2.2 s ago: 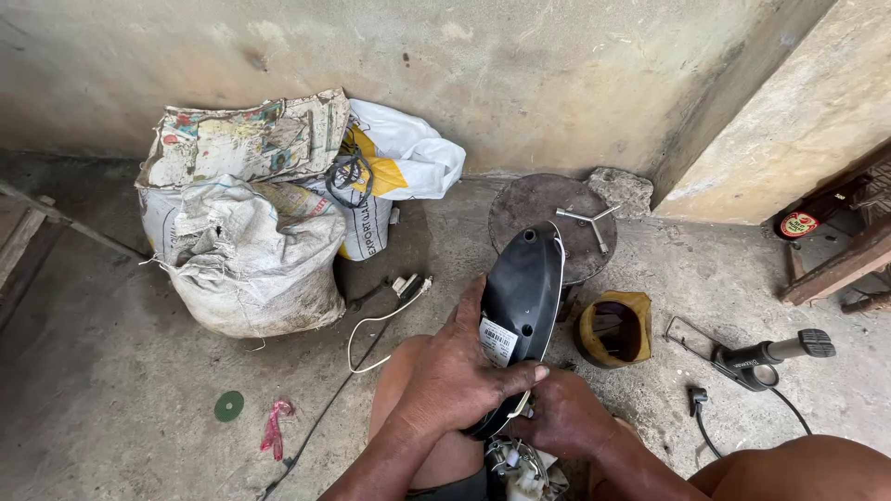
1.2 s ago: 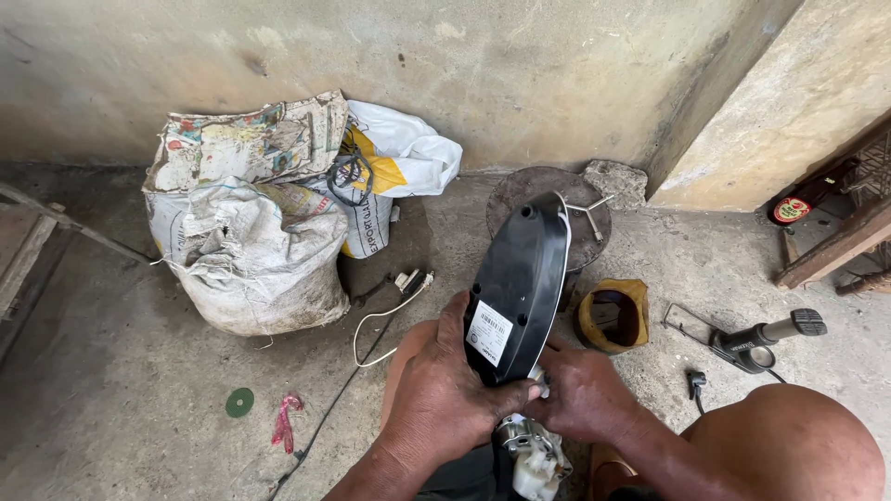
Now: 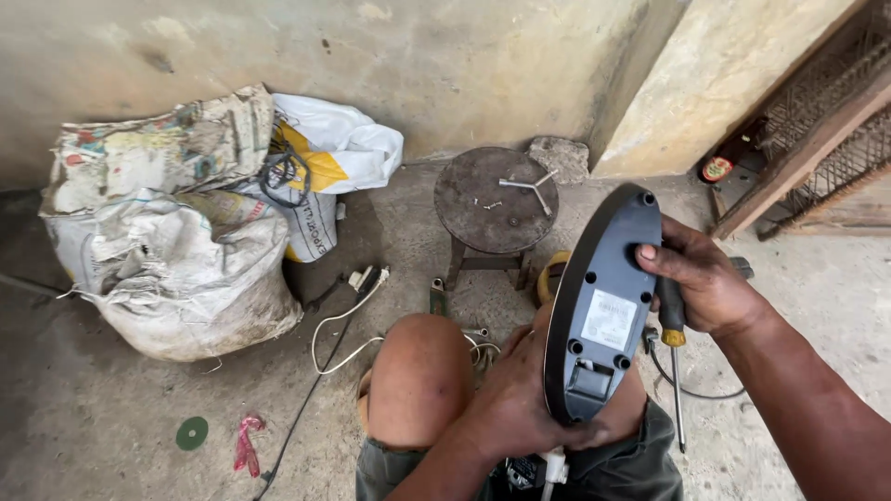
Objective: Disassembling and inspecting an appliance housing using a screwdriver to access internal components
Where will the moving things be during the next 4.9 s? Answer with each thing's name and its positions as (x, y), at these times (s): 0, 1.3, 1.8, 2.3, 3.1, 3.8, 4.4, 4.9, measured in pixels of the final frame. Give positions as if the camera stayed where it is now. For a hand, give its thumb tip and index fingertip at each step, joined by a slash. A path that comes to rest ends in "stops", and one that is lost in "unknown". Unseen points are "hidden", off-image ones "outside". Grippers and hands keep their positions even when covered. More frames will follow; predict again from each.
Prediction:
black oval fan housing with attached motor: (601, 306) (599, 292) (602, 297) (569, 265) (552, 211) (554, 240) (504, 292) (510, 312)
black and yellow screwdriver: (672, 337) (678, 422) (691, 451) (651, 394) hidden hidden hidden hidden
left hand: (605, 437)/(561, 302) (608, 381)/(563, 286) (593, 369)/(571, 292) (590, 343)/(520, 263) (511, 271)/(522, 233) (487, 304)/(491, 262) (444, 267)/(503, 281) (407, 261)/(465, 258)
right hand: (641, 255)/(623, 232) (562, 354)/(612, 274) (590, 374)/(612, 291) (600, 351)/(602, 277) (613, 143)/(564, 121) (601, 222)/(596, 184) (586, 273)/(568, 255) unknown

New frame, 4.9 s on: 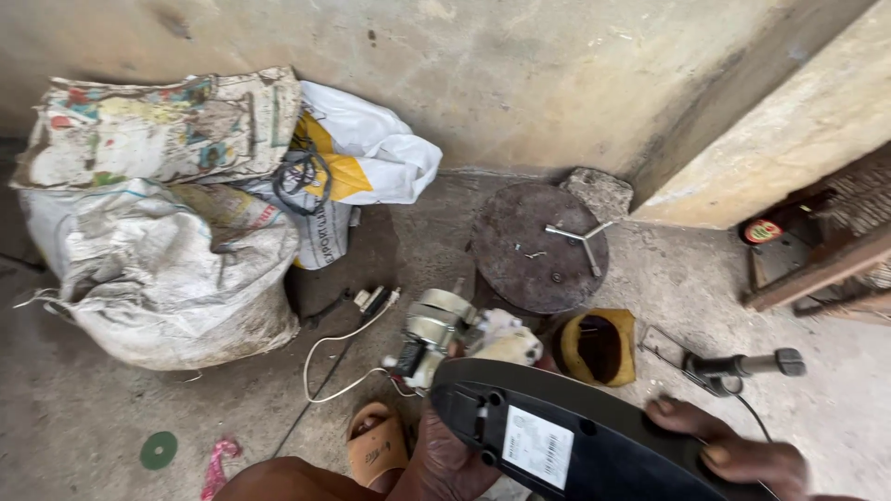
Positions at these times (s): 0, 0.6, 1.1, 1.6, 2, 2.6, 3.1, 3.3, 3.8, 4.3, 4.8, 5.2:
black oval fan housing with attached motor: (578, 438) (500, 359) (496, 335) (489, 310) (477, 309) (475, 341) (499, 392) (506, 395) (501, 391) (503, 394) (511, 398) (514, 401)
black and yellow screwdriver: hidden (594, 485) (605, 463) (613, 450) (607, 459) outside outside outside outside outside outside outside
left hand: (453, 344)/(522, 348) (388, 297)/(426, 280) (394, 271)/(426, 258) (404, 245)/(429, 232) (390, 250)/(413, 232) (393, 282)/(410, 257) (415, 318)/(433, 304) (427, 319)/(444, 313) (424, 310)/(438, 304) (426, 315)/(447, 303) (433, 321)/(452, 317) (433, 325)/(448, 329)

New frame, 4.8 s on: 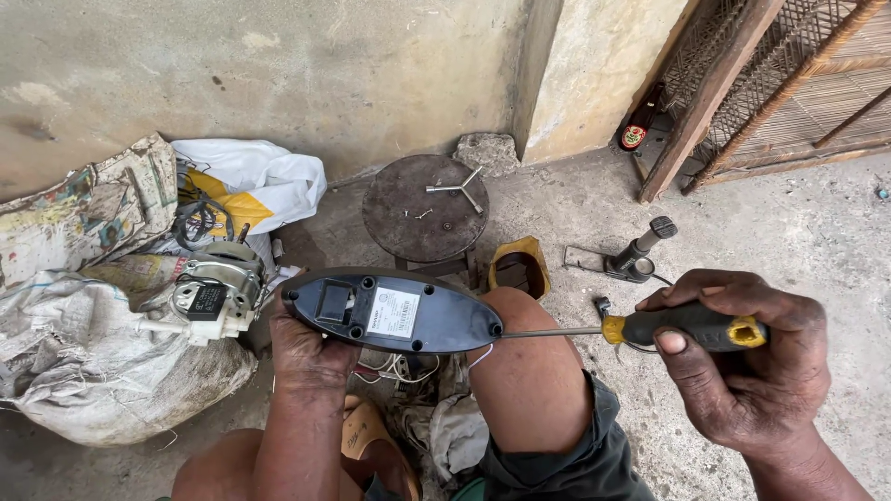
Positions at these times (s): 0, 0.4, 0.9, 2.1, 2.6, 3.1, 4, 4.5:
black oval fan housing with attached motor: (391, 312) (394, 313) (396, 315) (251, 271) (238, 275) (251, 271) (295, 267) (278, 259)
black and yellow screwdriver: (615, 330) (590, 336) (576, 378) (460, 318) (442, 319) (439, 267) (339, 438) (495, 387)
left hand: (301, 271)/(321, 265) (302, 274)/(318, 274) (308, 275)/(320, 274) (180, 275)/(205, 258) (151, 278)/(181, 256) (145, 279)/(179, 250) (142, 280)/(175, 242) (163, 270)/(195, 237)
right hand: (670, 338)/(725, 308) (634, 367)/(671, 340) (616, 453)/(611, 414) (419, 221)/(407, 206) (399, 220)/(387, 201) (397, 257)/(390, 221) (311, 444)/(272, 392) (491, 312)/(487, 303)

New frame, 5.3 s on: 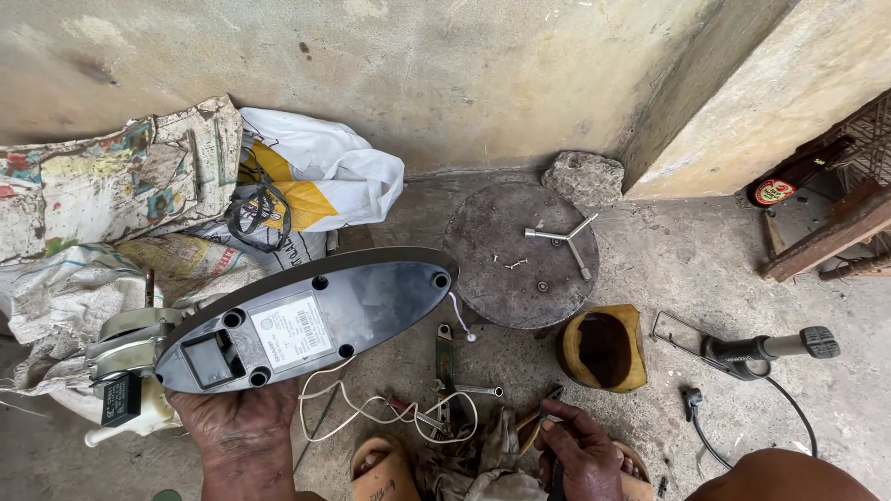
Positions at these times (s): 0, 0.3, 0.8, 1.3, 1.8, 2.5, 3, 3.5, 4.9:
black oval fan housing with attached motor: (302, 323) (313, 337) (398, 354) (416, 395) (393, 417) (422, 413) (505, 449) (563, 482) (566, 464)
black and yellow screwdriver: (558, 482) (557, 484) outside outside outside outside outside outside outside
left hand: (160, 354)/(182, 327) (186, 338)/(210, 310) (223, 339)/(247, 315) (231, 377)/(262, 348) (217, 393)/(247, 369) (248, 378)/(274, 366) (348, 389)/(368, 387) (444, 397)/(466, 402) (457, 390)/(480, 393)
right hand: (547, 424)/(545, 404) (549, 425)/(544, 406) (588, 421)/(587, 381) (623, 404)/(639, 336) (613, 425)/(627, 356) (623, 428)/(639, 362) outside outside outside

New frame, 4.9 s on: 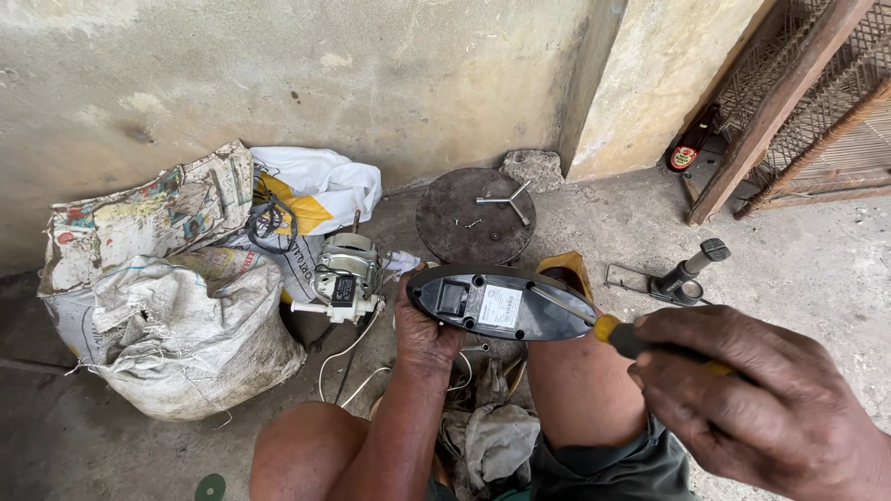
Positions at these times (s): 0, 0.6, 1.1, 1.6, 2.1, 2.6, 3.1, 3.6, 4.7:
black and yellow screwdriver: (607, 328) (635, 335) (636, 347) (663, 362) (642, 364) (643, 361) (639, 373) (635, 373) (625, 301)
right hand: (653, 401)/(645, 369) (660, 366)/(710, 358) (659, 385)/(710, 377) (698, 389)/(765, 395) (698, 444)/(689, 443) (699, 432)/(696, 442) (681, 445)/(685, 394) (674, 441)/(656, 398) (650, 303)/(713, 266)

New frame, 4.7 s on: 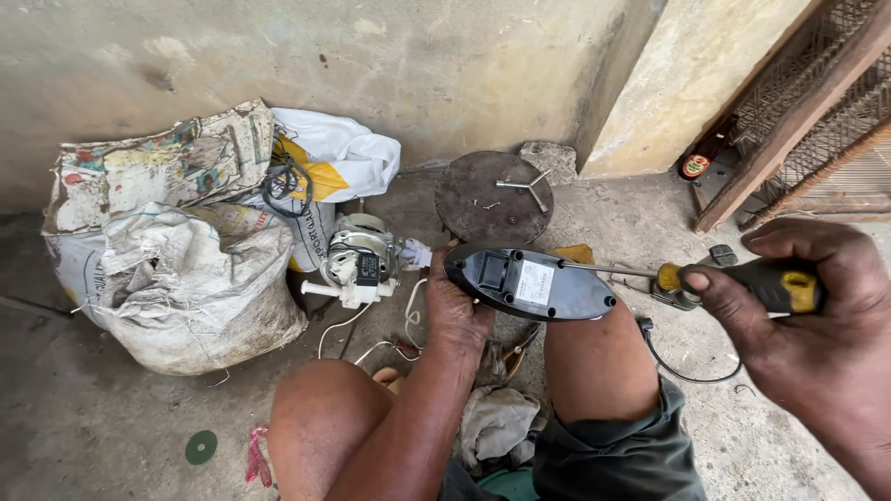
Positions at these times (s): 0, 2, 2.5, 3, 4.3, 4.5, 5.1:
black and yellow screwdriver: (671, 277) (614, 227) (617, 223) (604, 225) (615, 223) (615, 213) (632, 223)
left hand: (453, 243)/(461, 244) (443, 260)/(460, 262) (444, 258)/(462, 260) (449, 262)/(467, 263) stops
right hand: (697, 280)/(767, 247) (644, 231)/(643, 139) (648, 191)/(652, 136) (663, 223)/(634, 162) (655, 217)/(653, 140) (644, 207)/(647, 111) (670, 215)/(674, 184)

